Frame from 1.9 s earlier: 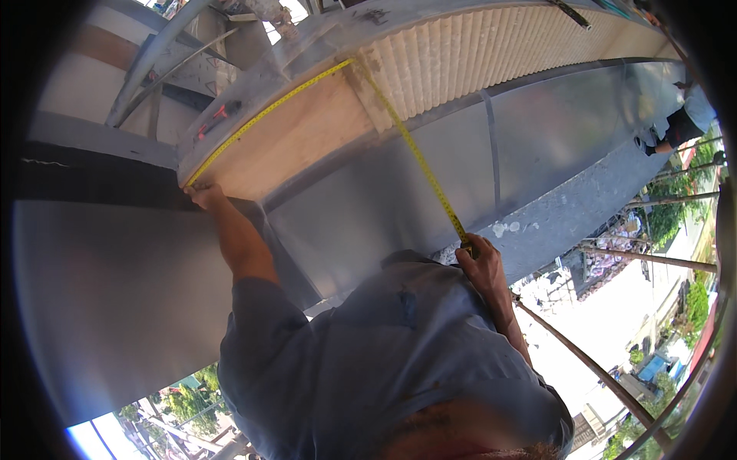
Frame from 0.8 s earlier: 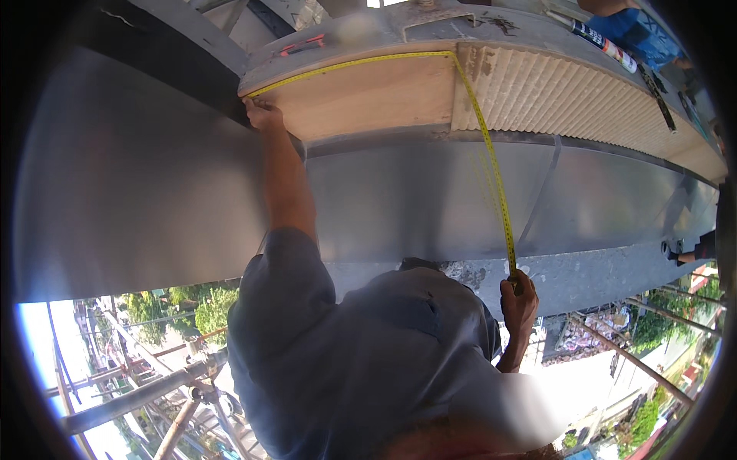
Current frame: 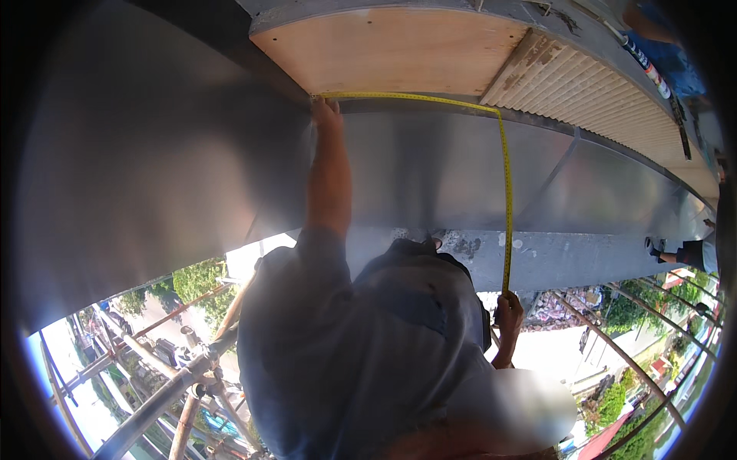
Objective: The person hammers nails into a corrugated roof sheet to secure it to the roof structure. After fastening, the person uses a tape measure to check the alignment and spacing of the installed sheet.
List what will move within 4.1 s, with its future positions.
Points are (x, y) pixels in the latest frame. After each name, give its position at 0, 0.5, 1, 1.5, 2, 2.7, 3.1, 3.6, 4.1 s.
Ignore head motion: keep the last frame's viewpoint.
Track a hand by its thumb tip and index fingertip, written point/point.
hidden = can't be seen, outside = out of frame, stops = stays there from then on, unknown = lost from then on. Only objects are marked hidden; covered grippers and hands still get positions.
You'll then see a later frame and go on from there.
yellow tape measure: (504, 304) (475, 267) (471, 260) (473, 246) (465, 252) (466, 254) (496, 289) (501, 257) (503, 263)
left hand: (313, 99)/(315, 98) (297, 94)/(301, 93) (297, 93)/(302, 90) (297, 89)/(302, 90) (298, 88)/(303, 91) (301, 87)/(305, 91) (294, 80)/(298, 77) (257, 58)/(263, 52) (279, 58)/(265, 51)
right hand: (500, 297)/(502, 291) (475, 263)/(479, 262) (477, 255)/(476, 256) (474, 244)/(480, 243) (467, 252)/(475, 248) (470, 254)/(478, 250) (493, 280)/(496, 276) (501, 258)/(504, 247) (508, 269)/(514, 256)

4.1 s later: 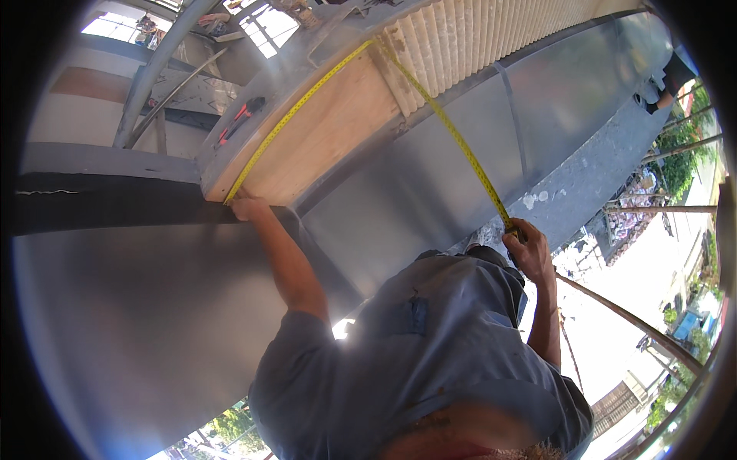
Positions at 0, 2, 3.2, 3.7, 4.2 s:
yellow tape measure: (514, 232) (522, 225) (533, 268) (525, 289) (534, 292)
left hand: (246, 186)/(233, 187) (221, 203)/(222, 195) (242, 193)/(247, 185) (306, 185)/(299, 182) (318, 214)/(318, 208)
right hand: (509, 237)/(512, 222) (520, 224)/(516, 219) (526, 266)/(525, 259) (526, 279)/(528, 281) (528, 290)/(527, 288)

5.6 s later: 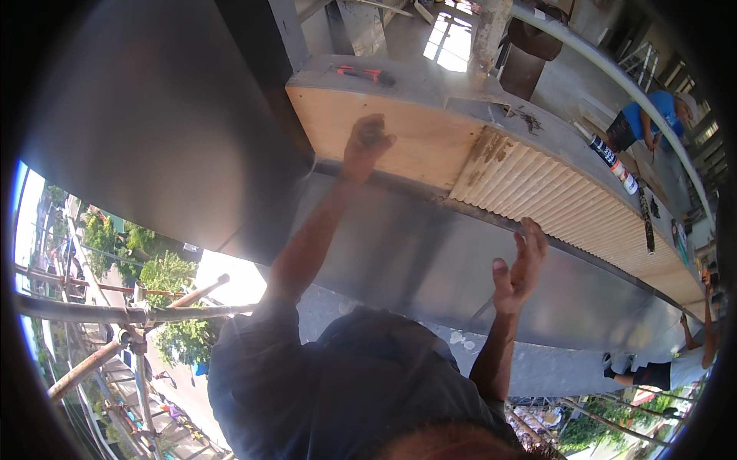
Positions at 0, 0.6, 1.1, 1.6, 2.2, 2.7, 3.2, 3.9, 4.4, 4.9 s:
yellow tape measure: (371, 133) (321, 63) (324, 65) (328, 61) (315, 70) (315, 70) (315, 70) (315, 70) (315, 70) hidden
left hand: (400, 142)/(390, 121) (328, 61)/(317, 53) (331, 61)/(322, 53) (334, 60)/(323, 50) (337, 99)/(327, 86) (356, 289)/(361, 286) (313, 273)/(318, 272) (347, 279)/(350, 276) (346, 290)/(350, 289) (449, 332)/(456, 332)

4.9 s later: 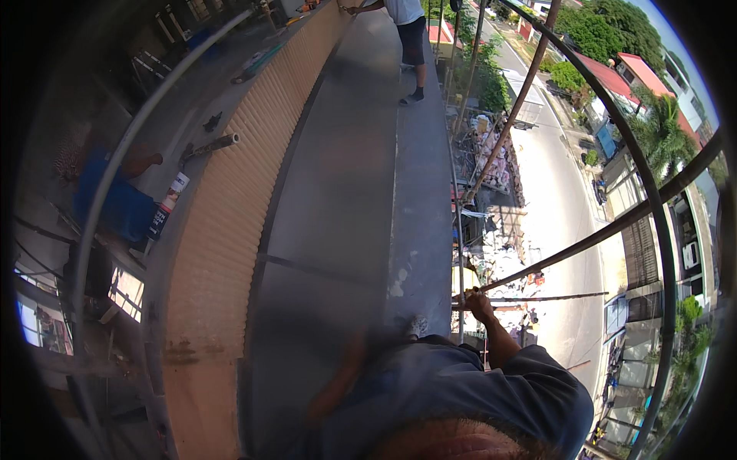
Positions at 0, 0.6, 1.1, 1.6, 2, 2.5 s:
black smartphone: hidden hidden hidden (491, 272) (548, 306) (531, 280)
left hand: (369, 339)/(369, 328) (385, 276)/(390, 275) (415, 261)/(421, 262) (473, 263)/(486, 262) (508, 308)/(520, 313) (467, 270)/(481, 258)
right hand: (459, 305)/(463, 307) (463, 313)/(460, 318) (481, 301)/(466, 310) (517, 281)/(487, 263) (550, 322)/(546, 297) (548, 294)/(530, 264)

